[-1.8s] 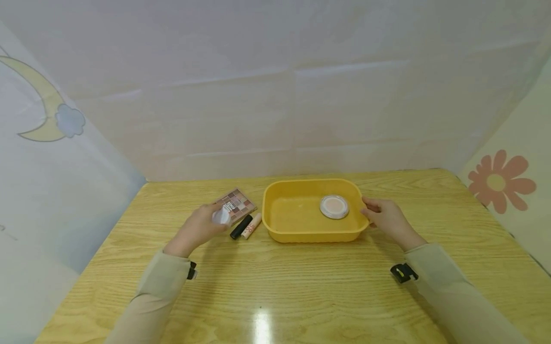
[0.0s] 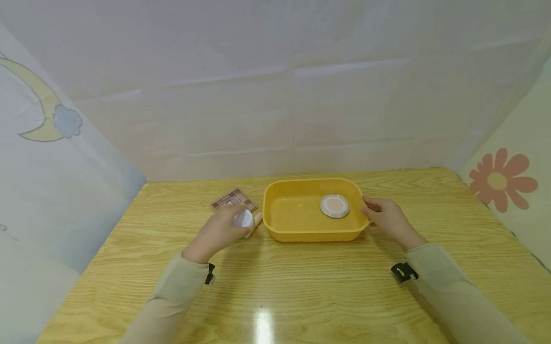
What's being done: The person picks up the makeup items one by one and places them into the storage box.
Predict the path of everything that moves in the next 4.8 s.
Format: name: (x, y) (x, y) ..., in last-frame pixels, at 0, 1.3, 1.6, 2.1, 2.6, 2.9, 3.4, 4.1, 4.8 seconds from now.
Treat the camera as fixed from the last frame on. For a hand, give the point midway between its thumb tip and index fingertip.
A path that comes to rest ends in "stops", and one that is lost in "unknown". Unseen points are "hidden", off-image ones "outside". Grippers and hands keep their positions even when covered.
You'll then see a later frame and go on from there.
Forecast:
small white round compact: (244, 219) (258, 219) (261, 219) (266, 217) (271, 216) (274, 216) (276, 215) (283, 213) (291, 215)
left hand: (254, 219) (269, 220) (272, 220) (276, 218) (282, 216) (284, 216) (287, 215) (293, 214) (301, 216)

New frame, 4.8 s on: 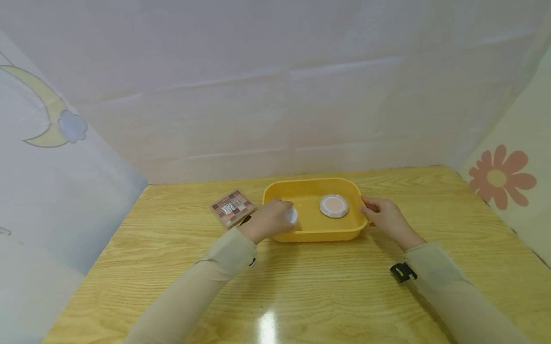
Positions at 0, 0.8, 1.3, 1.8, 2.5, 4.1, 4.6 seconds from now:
small white round compact: (290, 215) (301, 215) (308, 216) (314, 216) (326, 217) hidden hidden
left hand: (300, 216) (310, 218) (315, 221) (320, 221) (331, 223) unknown

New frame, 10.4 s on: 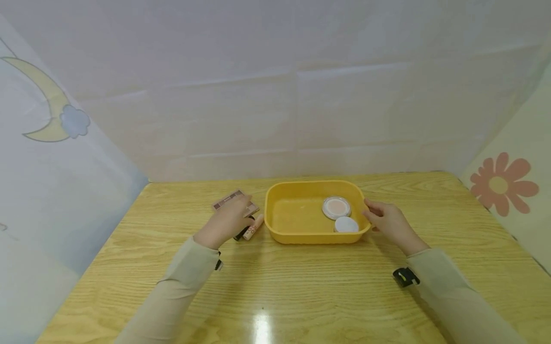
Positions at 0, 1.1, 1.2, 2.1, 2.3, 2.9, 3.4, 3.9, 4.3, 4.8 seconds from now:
left hand: (259, 209) (243, 211) (242, 210) (237, 210) (236, 210) (233, 213) (231, 210) (232, 211) (232, 209) (231, 215)

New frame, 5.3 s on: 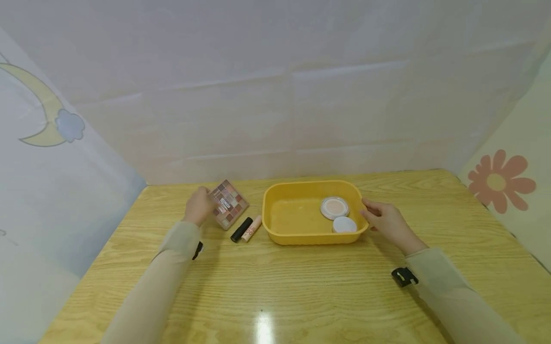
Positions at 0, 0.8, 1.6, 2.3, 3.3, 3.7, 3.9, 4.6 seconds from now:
square eyeshadow palette: (226, 204) (215, 203) (215, 202) (227, 204) (240, 208) (245, 209) (248, 210) (258, 210)
left hand: (219, 200) (203, 201) (202, 203) (210, 206) (223, 210) (229, 209) (233, 209) (243, 210)

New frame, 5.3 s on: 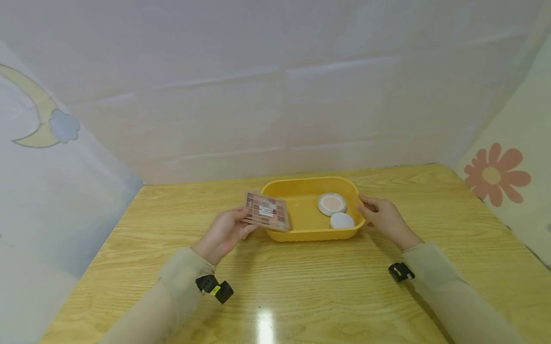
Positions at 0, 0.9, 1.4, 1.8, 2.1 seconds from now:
square eyeshadow palette: (266, 211) (281, 208) (286, 206) (291, 206) (293, 205)
left hand: (255, 208) (270, 202) (277, 199) (282, 197) (284, 195)

